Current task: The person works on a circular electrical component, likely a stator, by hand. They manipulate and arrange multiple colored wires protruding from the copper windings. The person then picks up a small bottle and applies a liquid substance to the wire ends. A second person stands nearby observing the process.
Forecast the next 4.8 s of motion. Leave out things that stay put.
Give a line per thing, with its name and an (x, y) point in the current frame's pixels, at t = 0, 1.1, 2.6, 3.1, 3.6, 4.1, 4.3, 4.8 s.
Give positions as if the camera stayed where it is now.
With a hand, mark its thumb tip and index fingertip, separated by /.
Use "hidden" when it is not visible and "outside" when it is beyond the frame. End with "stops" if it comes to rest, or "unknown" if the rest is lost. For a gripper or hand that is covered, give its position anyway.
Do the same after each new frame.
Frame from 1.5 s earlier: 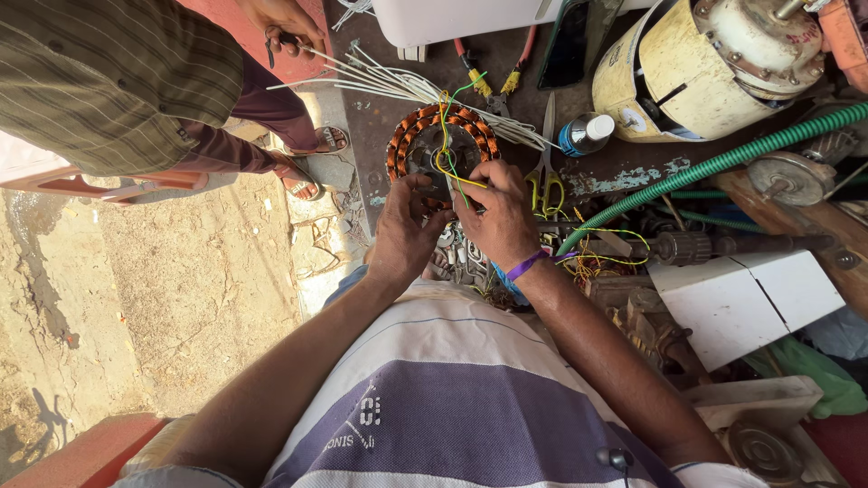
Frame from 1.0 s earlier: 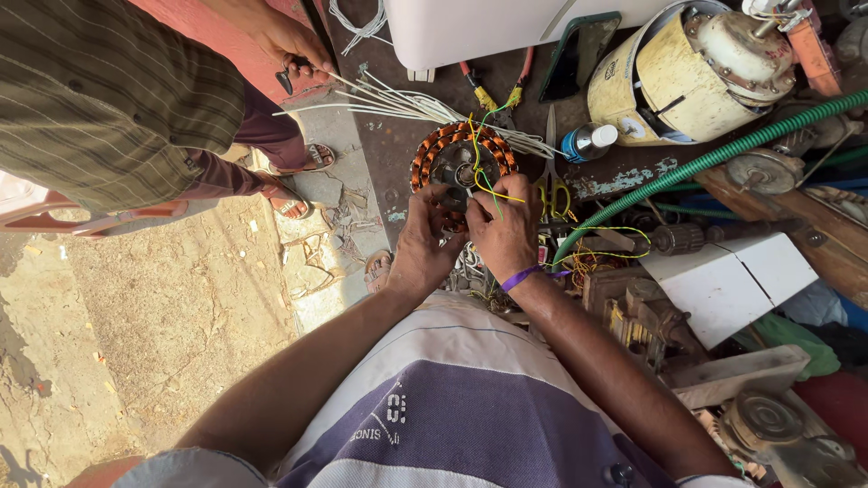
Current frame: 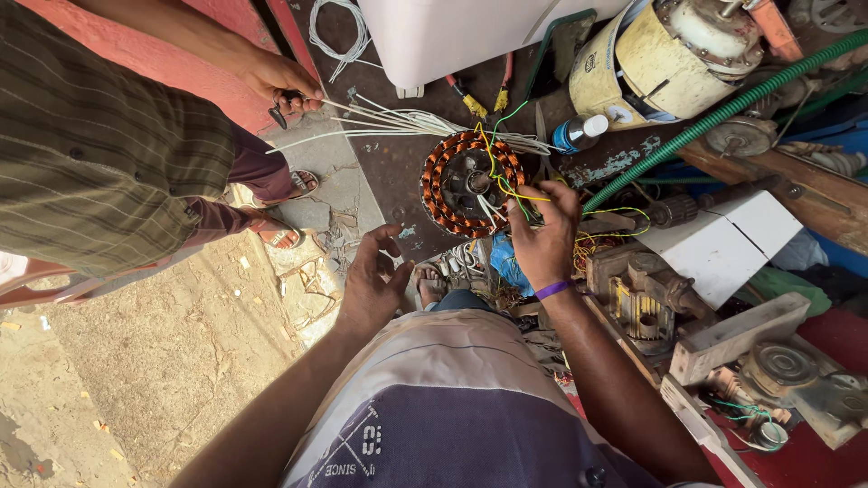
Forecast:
small bottle with blue label: (578, 134) (628, 198) (585, 148) stops
white bottle cap: (595, 126) (655, 196) (603, 141) stops
left hand: (411, 270)/(399, 231) (488, 133)/(490, 155) (413, 263)/(410, 259) (507, 226)/(497, 217) (436, 277)/(436, 269) (432, 282)/(428, 272) stops
right hand: (510, 204)/(521, 191) (597, 199)/(634, 193) (519, 177)/(516, 172) (522, 190)/(521, 184) (510, 197)/(511, 181) (525, 193)/(521, 180) (537, 169)/(536, 154) (547, 172)/(545, 165)

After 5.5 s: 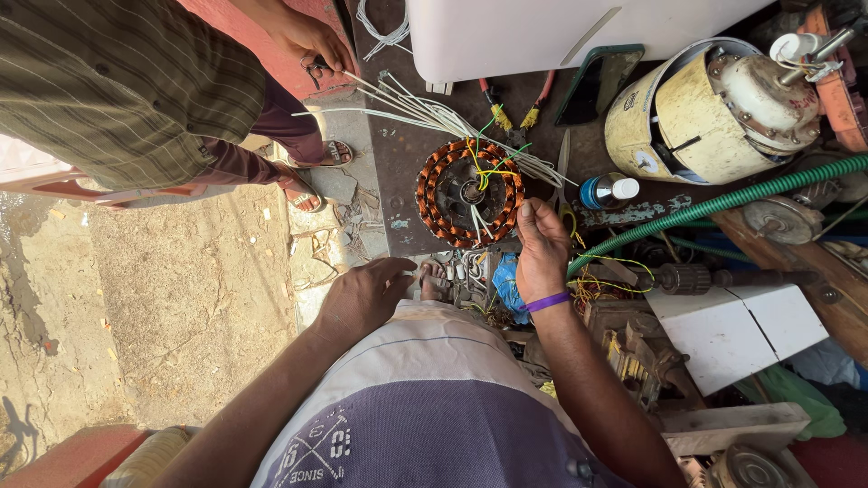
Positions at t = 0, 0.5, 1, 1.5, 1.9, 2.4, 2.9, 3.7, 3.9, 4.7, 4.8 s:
left hand: (404, 280)/(407, 268) (411, 280)/(414, 266) (406, 278)/(410, 264) (423, 252)/(423, 240) (453, 225)/(451, 209) (456, 248)/(457, 235) (446, 223)/(439, 188) (444, 193)/(441, 185) (441, 190)/(440, 178) (392, 228)/(380, 195) (392, 228)/(382, 198)
right hand: (525, 209)/(522, 204) (530, 203)/(529, 188) (515, 201)/(520, 190) (498, 201)/(501, 197) (506, 224)/(509, 221) (497, 201)/(494, 184) (520, 184)/(520, 174) (496, 166)/(503, 163) (499, 166)/(505, 160) (657, 248)/(672, 225) (654, 251)/(666, 228)

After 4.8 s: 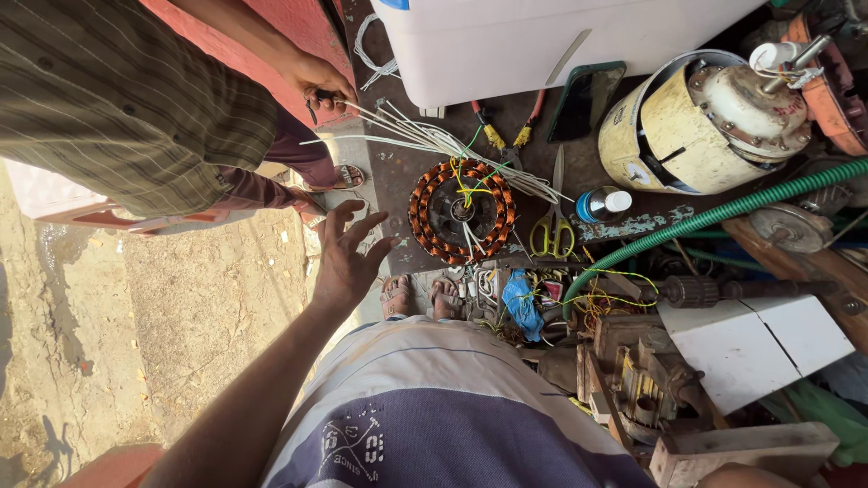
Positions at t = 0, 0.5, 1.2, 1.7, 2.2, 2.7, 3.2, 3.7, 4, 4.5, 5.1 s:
left hand: (396, 244)/(386, 216) (421, 217)/(411, 202) (432, 206)/(436, 194) (417, 228)/(415, 195) (428, 290)/(431, 248) (419, 260)/(428, 237) (421, 253)/(443, 243) (436, 262)/(439, 246) (442, 249)/(440, 237) (451, 283)/(448, 268) (449, 267)/(445, 260)
right hand: (648, 261)/(660, 238) (654, 268)/(662, 247) (664, 271)/(666, 253) (663, 281)/(662, 264) (511, 301)/(533, 260) (486, 324)/(501, 283) (492, 332)/(502, 295) (485, 336)/(496, 299) (484, 335)/(492, 305) (481, 332)/(483, 312) (483, 326)/(484, 308)

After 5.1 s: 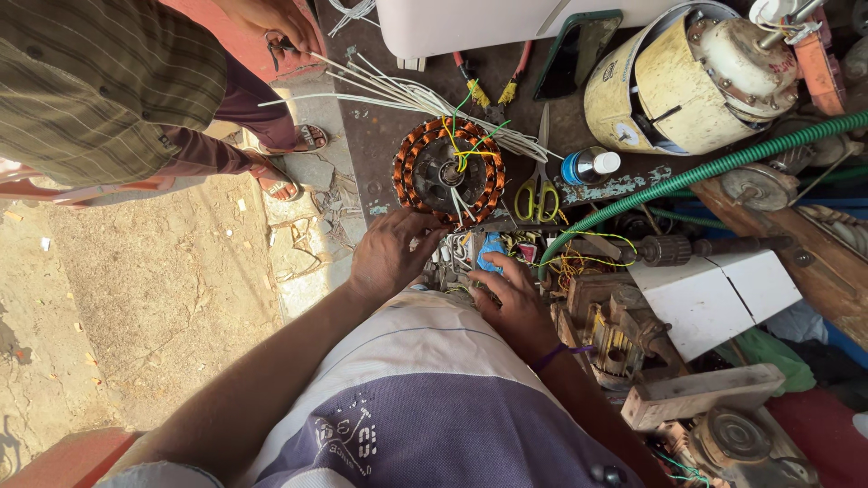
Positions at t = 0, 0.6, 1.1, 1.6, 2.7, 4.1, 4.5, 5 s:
right hand: (475, 295)/(475, 277) (469, 295)/(469, 279) (467, 287)/(465, 271) (465, 284)/(464, 269) (456, 221)/(449, 207) (444, 217)/(450, 215) (456, 227)/(448, 212) (467, 220)/(451, 216)

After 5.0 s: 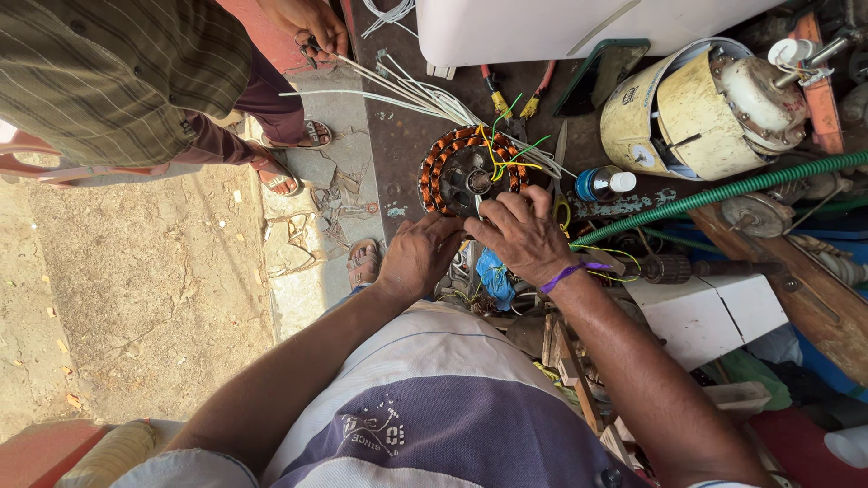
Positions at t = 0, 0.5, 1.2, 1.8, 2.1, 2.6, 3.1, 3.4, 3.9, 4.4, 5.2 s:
small bottle with blue label: (601, 183) (601, 183) (601, 183) (601, 183) (604, 187) (603, 178) (638, 254) (551, 320) (493, 327) (489, 336) (478, 312)
white bottle cap: (623, 182) (623, 182) (623, 182) (623, 182) (621, 185) (622, 176) (680, 253) (585, 290) (494, 315) (477, 331) (477, 321)
copper-wound stator with colored lead wires: (473, 179) (473, 181) (486, 186) (481, 180) (496, 179) stops
left hand: (460, 240)/(461, 224) (458, 242)/(459, 226) (513, 176)/(481, 175) (448, 120)/(459, 136) (441, 180)/(436, 202) (499, 239)/(502, 224) (513, 253)/(517, 230) (576, 302)/(599, 278) (520, 348)/(506, 301) (480, 347)/(479, 301) (484, 332)/(478, 291)
right hand: (487, 229)/(473, 224) (485, 224)/(474, 225) (564, 252)/(575, 235) (556, 231)/(584, 211) (575, 193)/(626, 176) (572, 192)/(615, 174) (602, 271)/(621, 233) (553, 347)/(516, 290) (482, 333)/(515, 295) (471, 341)/(506, 304) (448, 311)/(488, 283)

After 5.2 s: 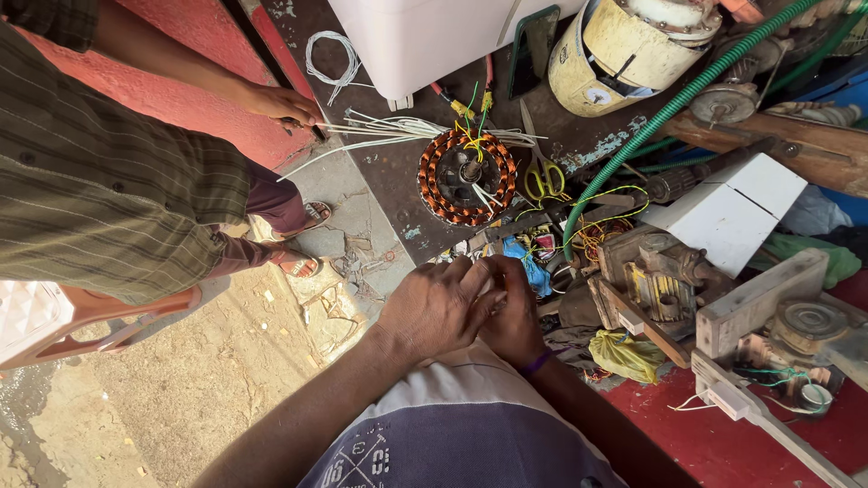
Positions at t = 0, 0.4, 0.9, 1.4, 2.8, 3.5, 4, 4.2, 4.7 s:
small bottle with blue label: (491, 289) (494, 294) (519, 270) (518, 237) (531, 203) (541, 193) (543, 189) (533, 195) (522, 205)
left hand: (500, 300)/(480, 269) (482, 287)/(440, 288) (342, 319)/(329, 328) (295, 381)/(291, 391) (319, 352)/(317, 362) (320, 366)/(317, 375) stops
right hand: (467, 303)/(490, 262) (475, 295)/(496, 272) (478, 296)/(527, 259) (504, 261)/(535, 220) (532, 229)/(538, 184) (542, 219)/(551, 174) (541, 215)/(549, 172) (531, 221)/(537, 177) (519, 230)/(530, 185)

